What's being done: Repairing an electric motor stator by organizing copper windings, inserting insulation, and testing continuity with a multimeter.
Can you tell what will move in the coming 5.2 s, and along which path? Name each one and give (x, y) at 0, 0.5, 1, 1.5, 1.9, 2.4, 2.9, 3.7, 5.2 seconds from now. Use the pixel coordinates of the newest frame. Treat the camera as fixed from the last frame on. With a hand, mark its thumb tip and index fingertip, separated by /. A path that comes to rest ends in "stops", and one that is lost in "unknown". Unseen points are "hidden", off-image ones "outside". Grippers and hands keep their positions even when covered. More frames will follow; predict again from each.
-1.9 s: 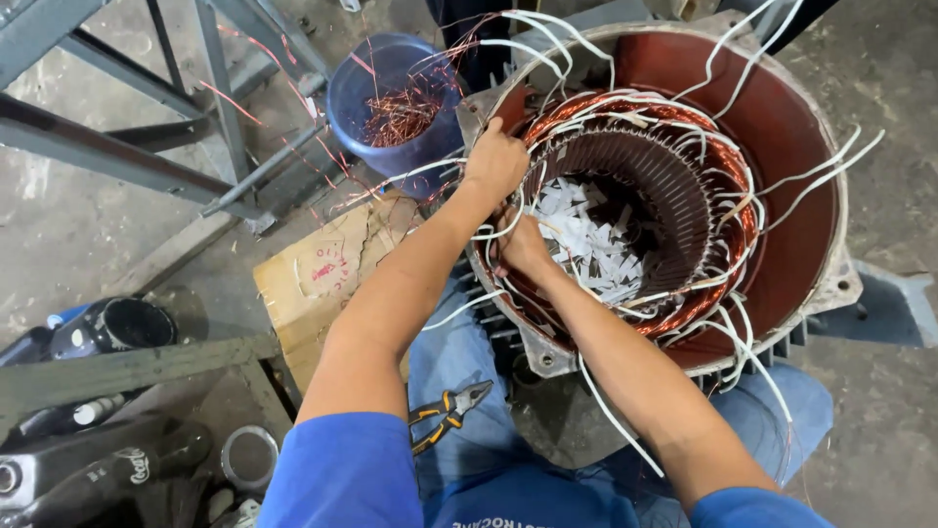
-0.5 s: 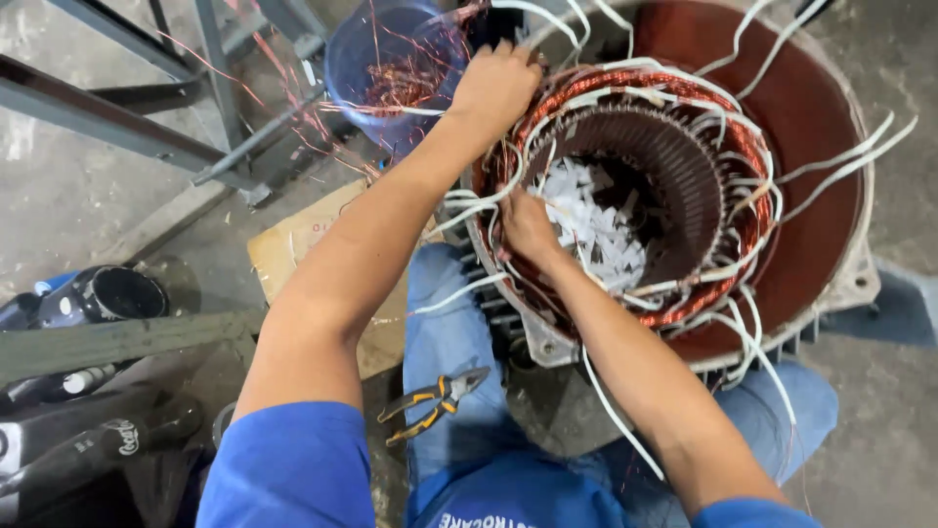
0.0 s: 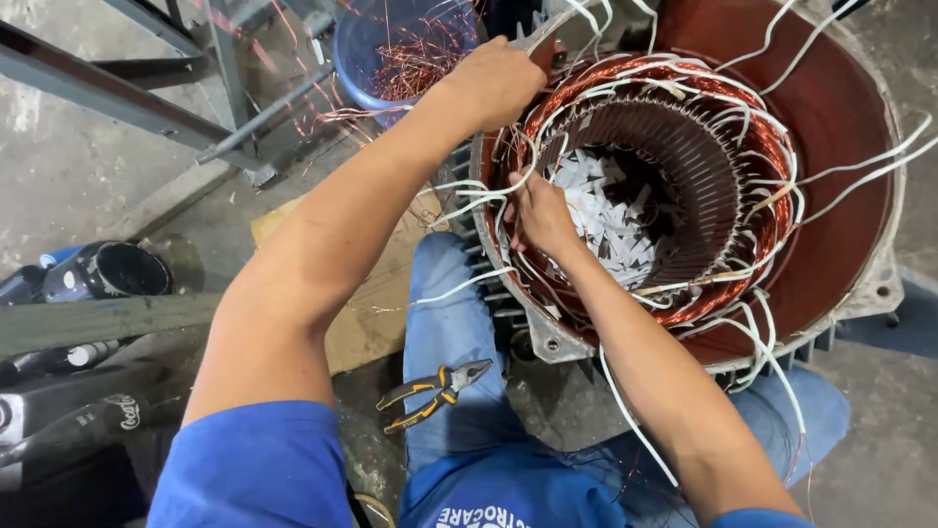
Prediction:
bundle of bare copper wire strands: (513, 125) (510, 138) (502, 124) (497, 127) (522, 128) (509, 125) (520, 123) (516, 120) (554, 94)
left hand: (514, 88)/(518, 97) (490, 158)/(503, 123) (486, 132)/(485, 130) (478, 128)/(495, 114) (507, 122)/(494, 95) (503, 120)/(510, 107) (499, 98)/(502, 118) (490, 94)/(506, 108) (586, 154)/(568, 119)
right hand: (512, 176)/(510, 196) (520, 174)/(520, 188) (531, 182)/(525, 186) (515, 159)/(530, 173) (557, 179)/(552, 183) (522, 187)/(531, 164) (551, 181)/(531, 175) (548, 160)/(534, 158) (593, 188)/(578, 197)

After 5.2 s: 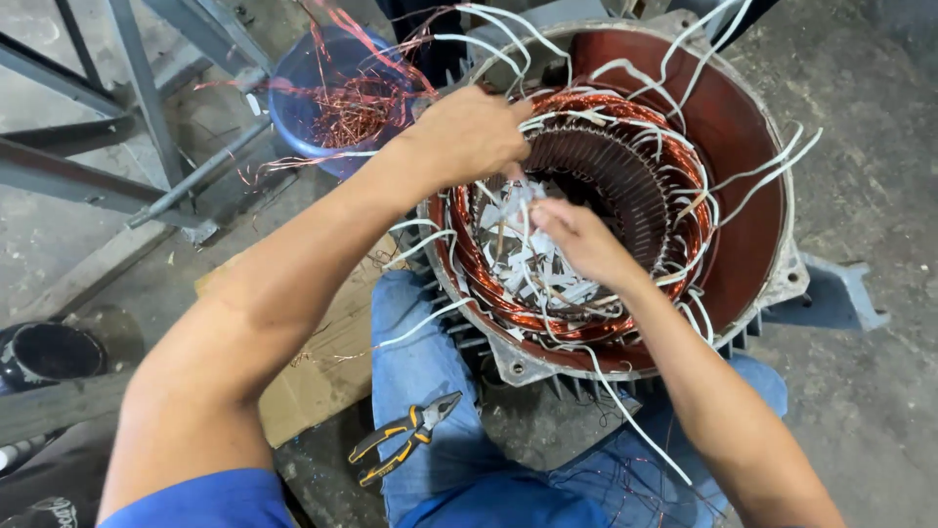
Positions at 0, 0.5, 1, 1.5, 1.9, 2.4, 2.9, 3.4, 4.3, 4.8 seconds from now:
bundle of bare copper wire strands: (484, 139) (440, 85) (512, 57) (411, 68) (458, 74) (428, 100) (449, 182) (401, 198) (428, 204) (426, 198)
left hand: (520, 190)/(500, 159) (535, 184)/(514, 150) (570, 147)/(567, 132) (537, 159)/(530, 129) (561, 144)/(555, 142) (543, 139)/(540, 142) (491, 188)/(456, 180) (458, 221)/(401, 212) (438, 189)/(432, 220) (444, 190)/(435, 218)
right hand: (531, 219)/(519, 229) (617, 103)/(607, 55) (568, 160)/(559, 158) (626, 86)/(607, 103) (570, 164)/(557, 166) (556, 171)/(553, 168) (580, 112)/(574, 137) (576, 51)/(592, 68) (520, 109)/(522, 106) (522, 103)/(527, 108)

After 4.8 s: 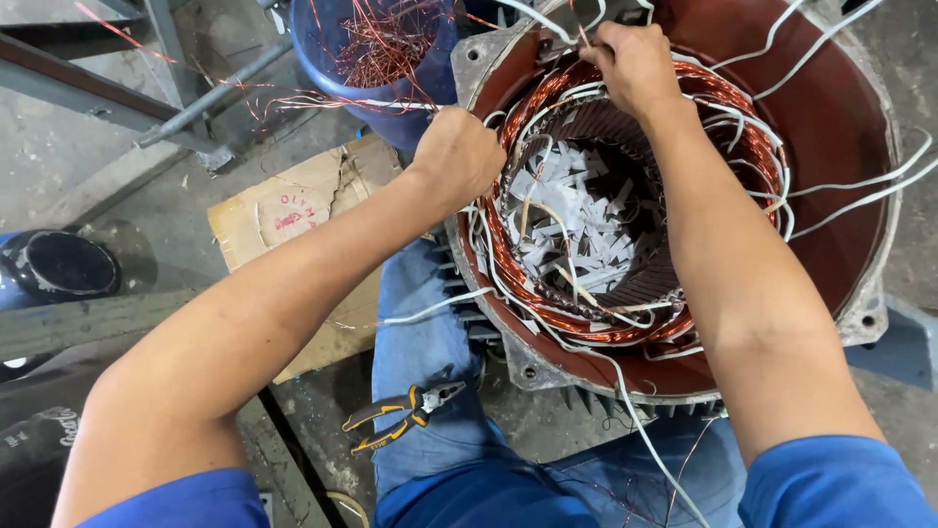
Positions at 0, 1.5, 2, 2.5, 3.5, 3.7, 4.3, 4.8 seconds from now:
bundle of bare copper wire strands: (454, 158) (400, 192) (407, 191) (428, 152) (372, 230) (402, 236) (368, 251) (277, 197)
left hand: (476, 150)/(461, 183) (429, 199)/(385, 207) (432, 203)/(406, 189) (444, 154)/(446, 150) (440, 236)/(442, 253) (462, 242)/(469, 243) (270, 174)/(310, 217) (408, 298)/(399, 344)
right hand: (584, 51)/(589, 59) outside unknown

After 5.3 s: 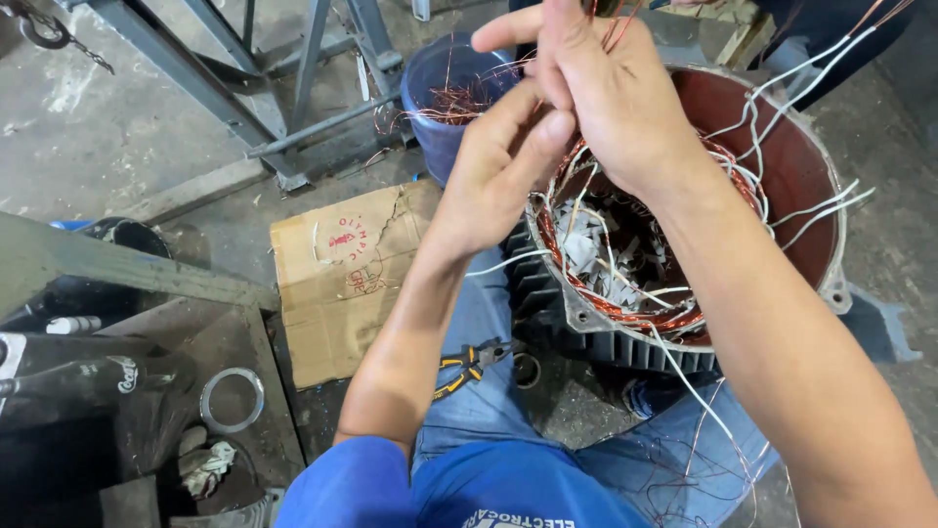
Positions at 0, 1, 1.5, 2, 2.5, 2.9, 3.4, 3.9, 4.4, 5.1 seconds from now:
bundle of bare copper wire strands: (564, 81) (647, 131) (546, 63) (493, 151) (575, 112) (565, 128) (569, 112) (563, 123) (552, 111) (533, 116)
left hand: (568, 128)/(584, 109) (591, 172)/(609, 175) (478, 66)/(502, 78) (417, 13)/(431, 25) outside outside/(556, 6) (533, 110)/(529, 99) (565, 183)/(554, 178) (567, 163)/(574, 182) (554, 166)/(564, 190)
right hand: outside/(556, 95) (635, 65)/(652, 93) (581, 98)/(591, 88) (567, 240)/(565, 192) (557, 204)/(549, 228) (534, 216)/(535, 237) (558, 219)/(549, 204) (571, 252)/(557, 244) (582, 290)/(569, 289) (547, 236)/(545, 229)

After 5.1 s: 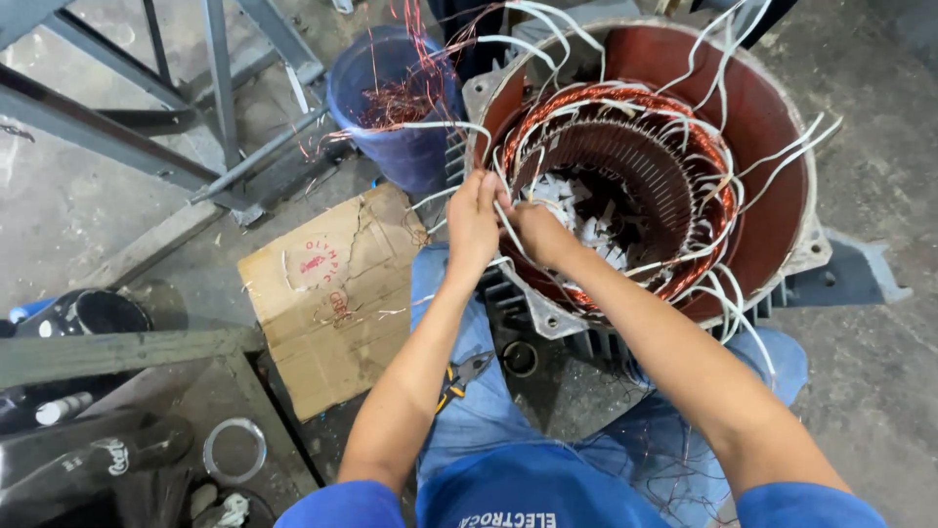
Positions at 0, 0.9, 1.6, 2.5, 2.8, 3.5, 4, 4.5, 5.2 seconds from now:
yellow and black pliers: (459, 380) (459, 380) (420, 429) (426, 469) (431, 438) (467, 425) stops
bundle of bare copper wire strands: (454, 125) (442, 142) (457, 150) stops
left hand: (490, 174)/(505, 196) (488, 198)/(474, 180) (505, 420)/(497, 373) (489, 476)/(495, 445) (473, 460)/(489, 441) (479, 444)/(480, 407) stops
right hand: (508, 234)/(505, 227) (654, 274)/(634, 252) (804, 328)/(802, 317) (598, 106)/(609, 122) (628, 140)/(631, 99) (572, 219)/(551, 147) (520, 232)/(497, 179) (497, 157)/(454, 136) (488, 170)/(448, 145)

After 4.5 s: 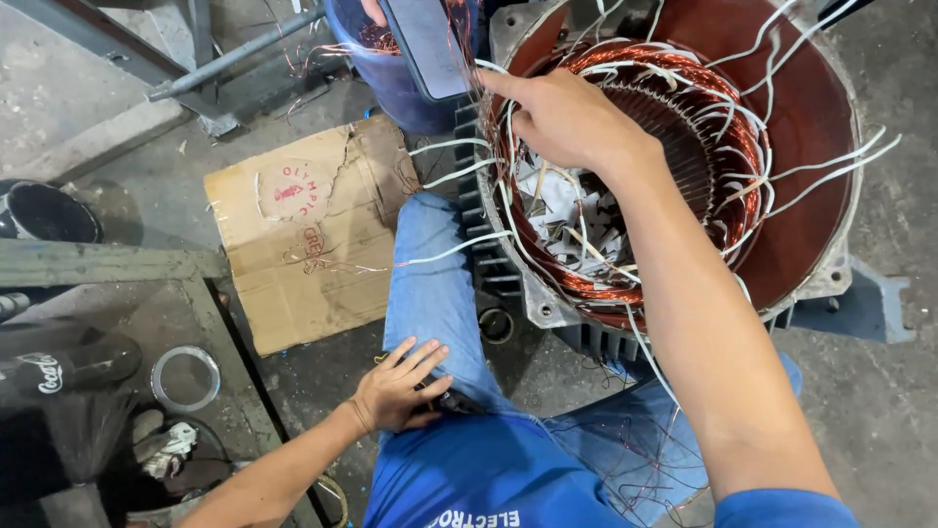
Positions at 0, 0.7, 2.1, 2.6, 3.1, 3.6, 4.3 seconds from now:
right hand: (527, 112)/(479, 76) (513, 125)/(469, 86) (505, 101)/(456, 71) (509, 106)/(456, 75) (509, 107)/(456, 77) (503, 111)/(453, 75) (499, 109)/(453, 71)

